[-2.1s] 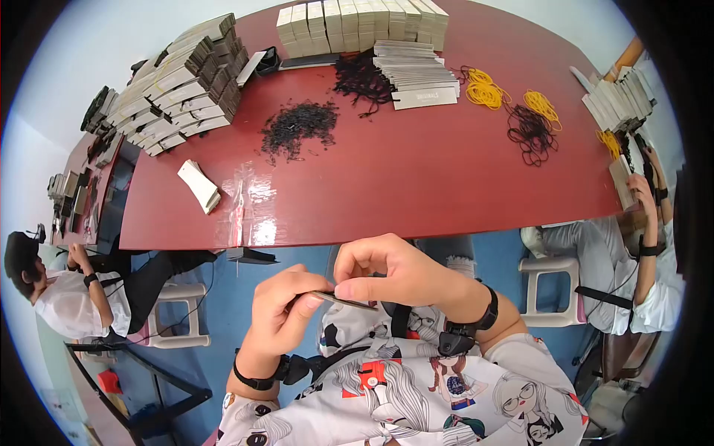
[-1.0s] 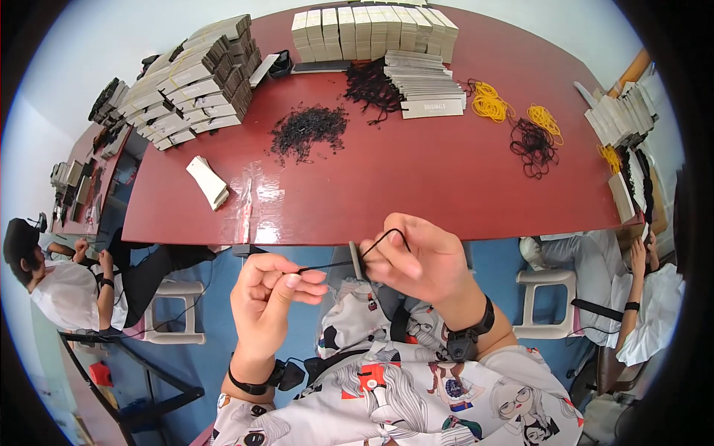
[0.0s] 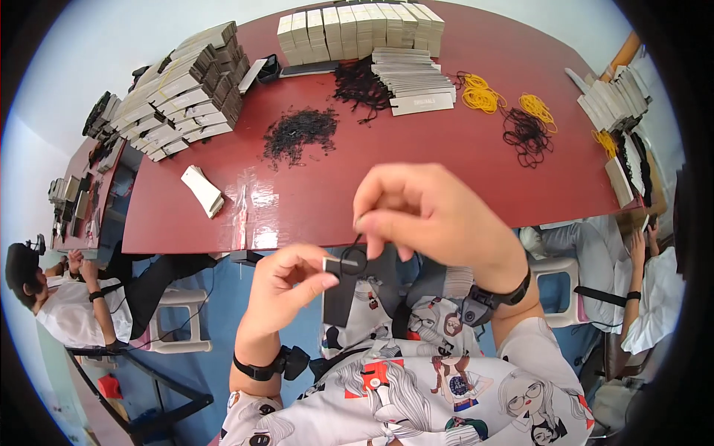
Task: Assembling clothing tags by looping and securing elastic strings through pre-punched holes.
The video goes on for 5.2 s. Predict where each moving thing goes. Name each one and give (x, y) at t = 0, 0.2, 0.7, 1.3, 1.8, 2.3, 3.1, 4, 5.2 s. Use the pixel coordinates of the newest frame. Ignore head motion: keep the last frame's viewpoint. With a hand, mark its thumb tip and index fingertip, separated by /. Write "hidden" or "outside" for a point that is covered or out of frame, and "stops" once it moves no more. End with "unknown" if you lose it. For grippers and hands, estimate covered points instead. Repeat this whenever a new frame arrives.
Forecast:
gray and black clothing tag set: (340, 290) (357, 278) (339, 251) (355, 261) (406, 159) (424, 105) (433, 110) stops
black elastic string: (354, 254) (352, 250) (289, 231) (273, 238) (352, 163) (388, 108) hidden hidden hidden
black elastic string: hidden hidden hidden hidden hidden hidden hidden (448, 200) (424, 170)
left hand: (332, 282)/(328, 262) (343, 274)/(344, 238) (319, 250)/(308, 218) (295, 235)/(298, 232) (316, 169)/(313, 155) (284, 163)/(270, 145) (284, 174)/(283, 170) (291, 171)/(293, 165) (272, 184)/(277, 181)
right hand: (365, 229)/(361, 226) (366, 183)/(361, 171) (369, 282)/(359, 227) (370, 276)/(354, 258) (429, 160)/(427, 151) (435, 96)/(442, 89) (525, 127)/(530, 129) (468, 182)/(472, 176) (436, 172)/(441, 166)

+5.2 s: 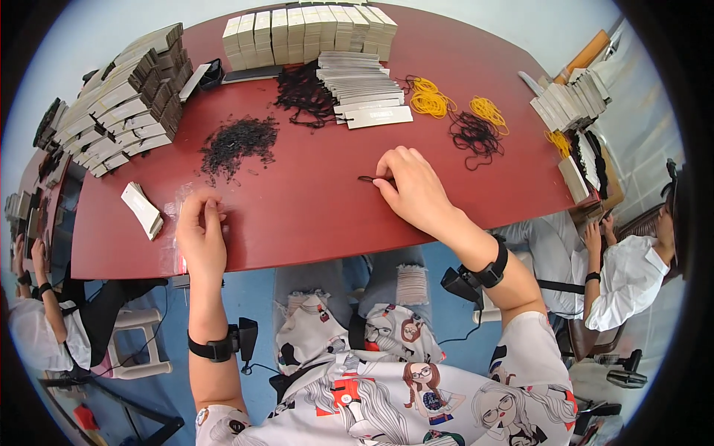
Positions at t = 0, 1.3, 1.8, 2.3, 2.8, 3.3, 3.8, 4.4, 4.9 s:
black elastic string: (369, 180) (311, 243) (289, 223) (292, 240) (287, 249) (283, 255) (291, 274) (283, 257) (293, 265)
left hand: (210, 201)/(216, 198) (285, 251)/(279, 233) (269, 240)/(271, 233) (267, 248)/(268, 221) (275, 259)/(249, 254) (273, 267)/(265, 276) (280, 271)/(282, 259) (278, 265)/(274, 262) (298, 274)/(297, 271)
right hand: (382, 181)/(387, 175) (321, 254)/(314, 248) (295, 237)/(292, 230) (303, 250)/(305, 249) (294, 262)/(298, 260) (300, 253)/(300, 251) (303, 275)/(301, 271) (298, 261)/(289, 268) (309, 277)/(310, 268)

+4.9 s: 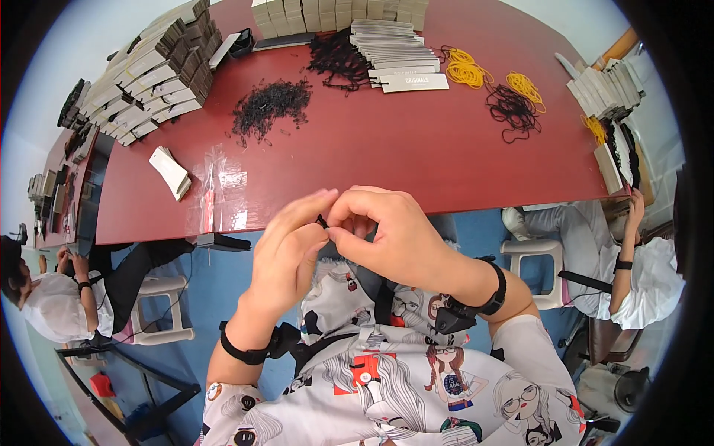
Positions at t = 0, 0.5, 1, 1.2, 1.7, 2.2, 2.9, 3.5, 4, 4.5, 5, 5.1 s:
black elastic string: (322, 222) (320, 224) (313, 218) (313, 211) (286, 229) (312, 215) (307, 234) (177, 333) (162, 310) (212, 284) (223, 276) (229, 275)
gray and black clothing tag set: (170, 171) (170, 171) (170, 171) (170, 171) (170, 171) (170, 171) (170, 171) (170, 171) (156, 142) (244, 259) stops
left hand: (327, 232)/(326, 228) (312, 223)/(310, 225) (305, 211)/(310, 219) (304, 206)/(311, 209) (304, 222)/(300, 216) (305, 223)/(307, 215) (290, 239)/(287, 232) (185, 335)/(187, 321) (171, 309)/(181, 304) (217, 291)/(226, 288) (225, 285)/(231, 290) (227, 283)/(233, 288)
right hand: (339, 235)/(340, 226) (336, 220)/(333, 213) (327, 216)/(324, 211) (322, 209)/(320, 203) (321, 214)/(323, 211) (327, 227)/(332, 212) (331, 235)/(330, 233) (207, 234)/(216, 233) (169, 159)/(189, 145) (265, 262)/(264, 255) (264, 265)/(264, 260) (268, 262)/(269, 256)

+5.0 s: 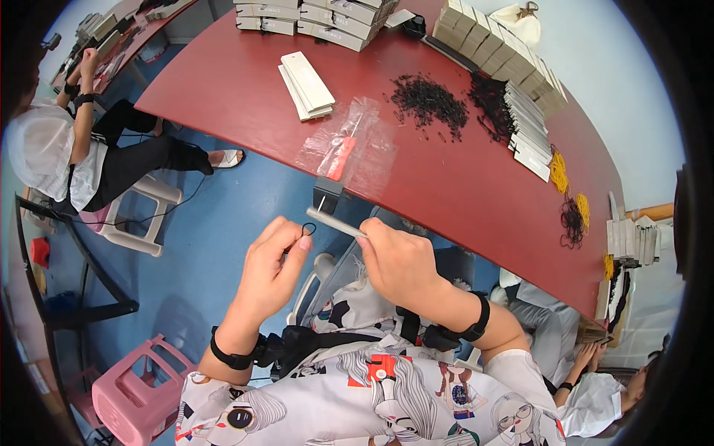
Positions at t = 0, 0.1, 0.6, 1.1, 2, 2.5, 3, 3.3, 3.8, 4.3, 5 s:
black elastic string: (308, 230) (316, 231) (313, 202) (318, 210) (310, 226) (400, 248) (447, 277) (473, 272) (480, 266) (463, 257) (493, 238)
gray and black clothing tag set: (337, 223) (344, 221) (346, 209) (337, 217) (330, 252) (420, 278) (454, 299) (479, 301) (487, 284) (478, 278) (464, 270)
left hand: (306, 241)/(305, 248) (311, 240)/(310, 248) (305, 198)/(306, 194) (314, 211)/(317, 209) (301, 240)/(304, 235) (391, 269)/(385, 258) (425, 277)/(427, 269) (434, 266)/(434, 265) (413, 249)/(423, 236) (445, 254)/(444, 226) (462, 257)/(466, 241)
right hand: (363, 242)/(369, 238) (369, 241)/(376, 236) (368, 226)/(371, 221) (354, 239)/(364, 236) (345, 262)/(344, 244) (417, 262)/(419, 252) (464, 283)/(466, 278) (533, 264)/(511, 269) (530, 247)/(519, 247) (468, 260)/(464, 252) (527, 228)/(527, 223)

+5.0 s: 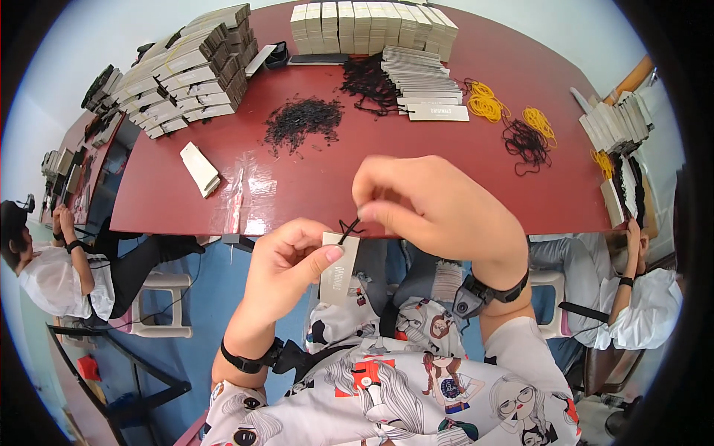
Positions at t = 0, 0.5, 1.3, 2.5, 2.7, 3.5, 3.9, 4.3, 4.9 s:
black elastic string: (349, 229) (316, 214) (331, 229) hidden hidden hidden hidden hidden hidden
gray and black clothing tag set: (338, 269) (359, 266) (386, 223) (434, 110) stops
black elastic string: hidden hidden hidden hidden hidden hidden (557, 71) (429, 156) (430, 178)
left hand: (336, 257)/(335, 240) (341, 254)/(344, 223) (258, 232)/(282, 237) (287, 162)/(284, 159) (313, 177)/(310, 176) (316, 179)/(314, 176) (305, 178)/(305, 177) stops
right hand: (375, 202)/(376, 197) (335, 167)/(323, 120) (415, 227)/(417, 209) (512, 144)/(517, 140) (500, 139)/(508, 139) (507, 118)/(508, 121) (553, 13)/(554, 22) (480, 108)/(483, 114) (452, 155)/(460, 152)

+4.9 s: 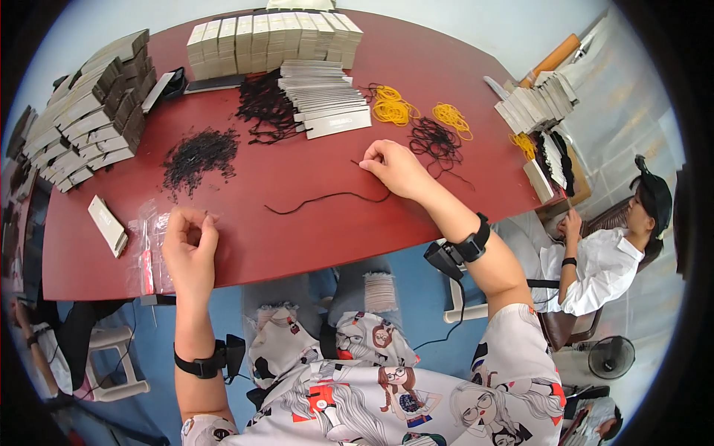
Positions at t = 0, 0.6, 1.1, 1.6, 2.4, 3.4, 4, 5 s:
black elastic string: (340, 194) (302, 199) (289, 202) (269, 282) (255, 268) (251, 274) (257, 292) (253, 286)
left hand: (209, 220)/(207, 222) (206, 214)/(203, 218) (221, 233)/(227, 219) (260, 289)/(259, 277) (239, 282)/(234, 280) (239, 286)/(235, 282) (249, 305)/(247, 293) (252, 299)/(244, 293)
right hand: (361, 166)/(370, 162) (285, 204)/(294, 199) (275, 210)/(281, 204) (274, 294)/(271, 286) (266, 277)/(260, 270) (262, 284)/(266, 277) (268, 304)/(265, 294) (266, 301)/(268, 294)

